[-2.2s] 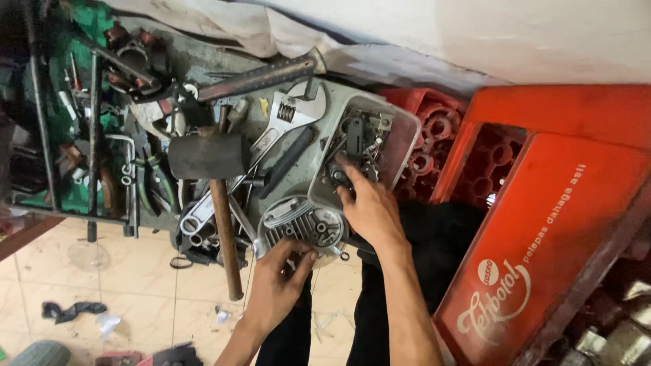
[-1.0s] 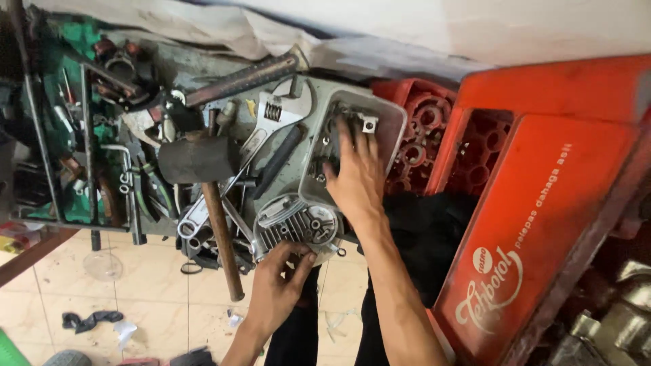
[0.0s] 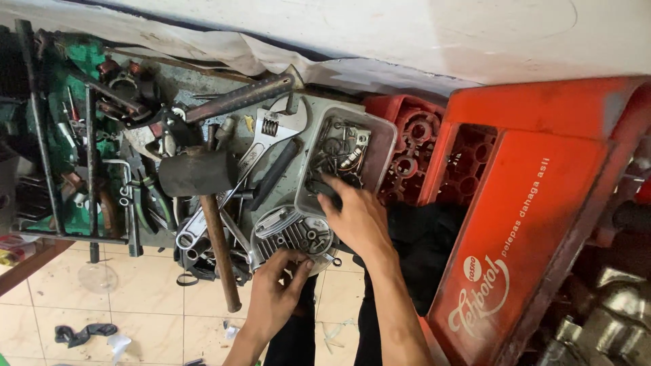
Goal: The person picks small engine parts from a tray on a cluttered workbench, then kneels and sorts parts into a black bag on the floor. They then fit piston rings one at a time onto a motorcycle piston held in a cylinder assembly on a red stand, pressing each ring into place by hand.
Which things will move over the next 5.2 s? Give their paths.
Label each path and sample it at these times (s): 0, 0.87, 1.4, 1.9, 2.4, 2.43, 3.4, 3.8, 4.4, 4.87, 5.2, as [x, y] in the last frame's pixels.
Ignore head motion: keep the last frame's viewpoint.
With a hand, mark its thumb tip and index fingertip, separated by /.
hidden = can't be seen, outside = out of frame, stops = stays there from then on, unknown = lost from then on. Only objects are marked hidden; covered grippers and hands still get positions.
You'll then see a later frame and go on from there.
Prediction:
small metal nut: hidden hidden hidden hidden [359, 196] [361, 198] outside hidden hidden hidden hidden
flat black plastic engine part: [323, 191] [314, 208] [308, 191] [311, 191] [311, 191] [311, 191] hidden hidden hidden hidden hidden
left hand: [310, 265]/[304, 262] [309, 265]/[307, 260] [309, 267]/[305, 263] [307, 269]/[302, 268] [304, 269]/[298, 265] [304, 269]/[300, 265] [364, 347]/[356, 331] outside outside outside outside
right hand: [321, 195]/[326, 175] [321, 197]/[330, 199] [317, 174]/[320, 168] [341, 149]/[346, 138] [368, 200]/[362, 190] [371, 202]/[365, 192] outside unknown

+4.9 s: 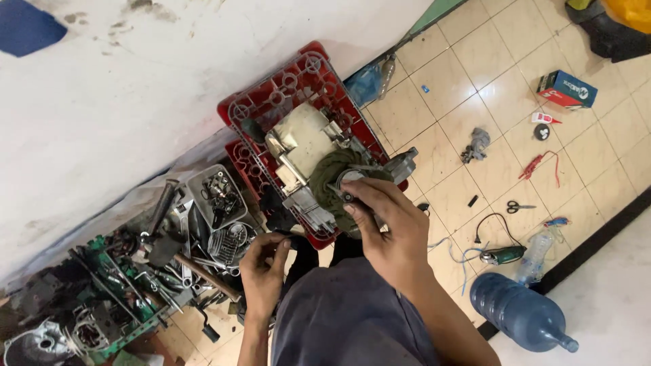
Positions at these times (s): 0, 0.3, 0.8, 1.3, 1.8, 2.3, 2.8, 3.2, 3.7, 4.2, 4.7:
small metal nut: [347, 197] [339, 190] hidden hidden hidden hidden [308, 193] [337, 197] [381, 203] [377, 214] [308, 253]
left hand: [288, 245]/[284, 241] [304, 230]/[304, 223] [334, 204]/[325, 187] [337, 200]/[332, 182] [334, 201]/[329, 184] [336, 198]/[330, 182] [343, 203]/[320, 176] [338, 208]/[331, 187] [348, 203]/[341, 189] [365, 223]/[358, 209] [318, 261]/[314, 248]
right hand: [347, 205]/[347, 187] [373, 211]/[340, 190] [358, 199]/[323, 190] [349, 205]/[330, 187] [359, 202]/[335, 199] [354, 195]/[332, 183] [368, 192]/[328, 188] [348, 211]/[333, 190] [389, 217]/[396, 188] [381, 228]/[388, 189] [311, 267]/[309, 255]

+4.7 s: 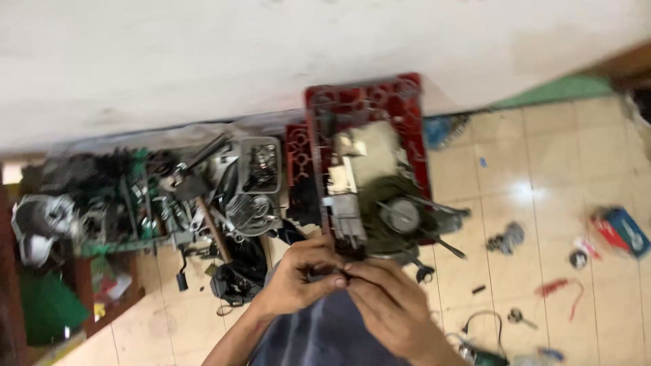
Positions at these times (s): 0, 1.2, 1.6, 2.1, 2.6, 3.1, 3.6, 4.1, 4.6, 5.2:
flat black plastic engine part: hidden [256, 184] [256, 184] [256, 184] [256, 184] [256, 184] [256, 184] [256, 184] [245, 183] [262, 154]
left hand: [346, 283]/[345, 269] [246, 227]/[253, 223] [243, 220]/[250, 216] [240, 225]/[246, 220] [225, 239]/[229, 234] [235, 233]/[241, 230] [242, 230]/[247, 227] stops
right hand: [345, 288]/[351, 277] [254, 169]/[254, 152] [268, 149]/[272, 144] [256, 170]/[262, 157] [268, 159]/[272, 154] [268, 158]/[274, 153] [271, 166]/[268, 161] [256, 175]/[256, 170] [230, 188]/[232, 174] [264, 156]/[267, 152]

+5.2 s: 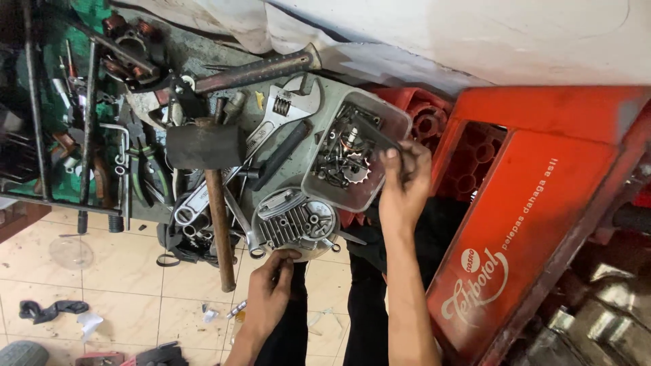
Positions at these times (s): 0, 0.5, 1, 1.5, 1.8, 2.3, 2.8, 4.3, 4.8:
flat black plastic engine part: [374, 135] [367, 120] [367, 120] [367, 120] [367, 120] [367, 120] [367, 120] hidden hidden
left hand: [290, 262]/[299, 258] [292, 263]/[301, 259] [290, 263]/[298, 259] [290, 265]/[298, 262] [290, 266]/[299, 262] [289, 268]/[298, 264] [293, 272]/[301, 267] [258, 351]/[247, 333] outside
right hand: [391, 152]/[399, 145] [341, 193]/[340, 184] [336, 194]/[330, 168] [336, 186]/[334, 162] [338, 187]/[341, 170] [357, 192]/[363, 173] [369, 186]/[344, 165] [280, 303]/[272, 298] outside

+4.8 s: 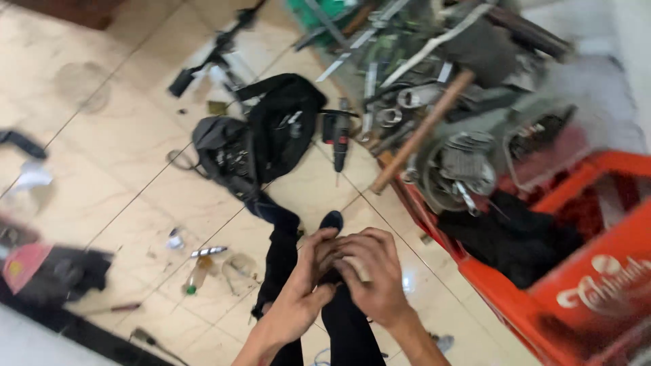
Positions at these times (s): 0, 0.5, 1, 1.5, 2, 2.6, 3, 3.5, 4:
dark grey bag of nuts and bolts: [226, 155] [226, 155] [226, 155] [235, 161] [249, 163] [252, 162] [259, 162] [254, 156] [257, 157]
left hand: [331, 294]/[334, 232] [281, 249]/[285, 238] [245, 255]/[246, 249] [249, 188]/[244, 186] [241, 193]/[240, 167] [228, 173]/[231, 147] [244, 180]/[249, 157] [241, 163]/[235, 133] [237, 164]/[239, 138]
right hand: [340, 261]/[342, 248] [475, 201]/[483, 193] [262, 232]/[262, 228] [266, 177]/[267, 172] [272, 163]/[256, 135] [274, 171]/[255, 143] [275, 178]/[267, 166] [277, 152]/[263, 132] [270, 144]/[266, 138]

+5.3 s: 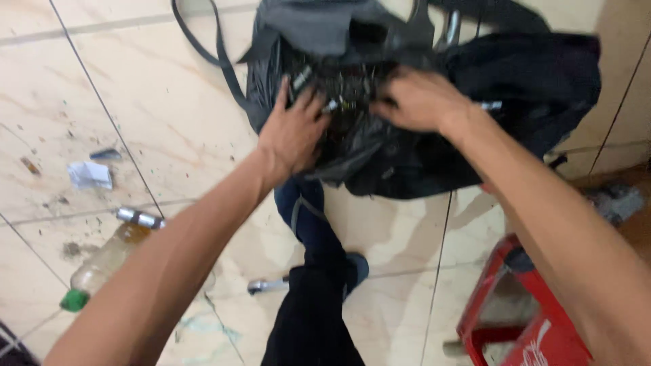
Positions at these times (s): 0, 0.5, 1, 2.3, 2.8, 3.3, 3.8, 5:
dark grey bag of nuts and bolts: [336, 89] [341, 105] [341, 103] [247, 322] stops
left hand: [317, 153]/[326, 114] [332, 41]/[339, 4] [309, 126]/[308, 111] unknown
right hand: [373, 112]/[377, 98] [375, 99]/[371, 87] [361, 113]/[368, 106] unknown

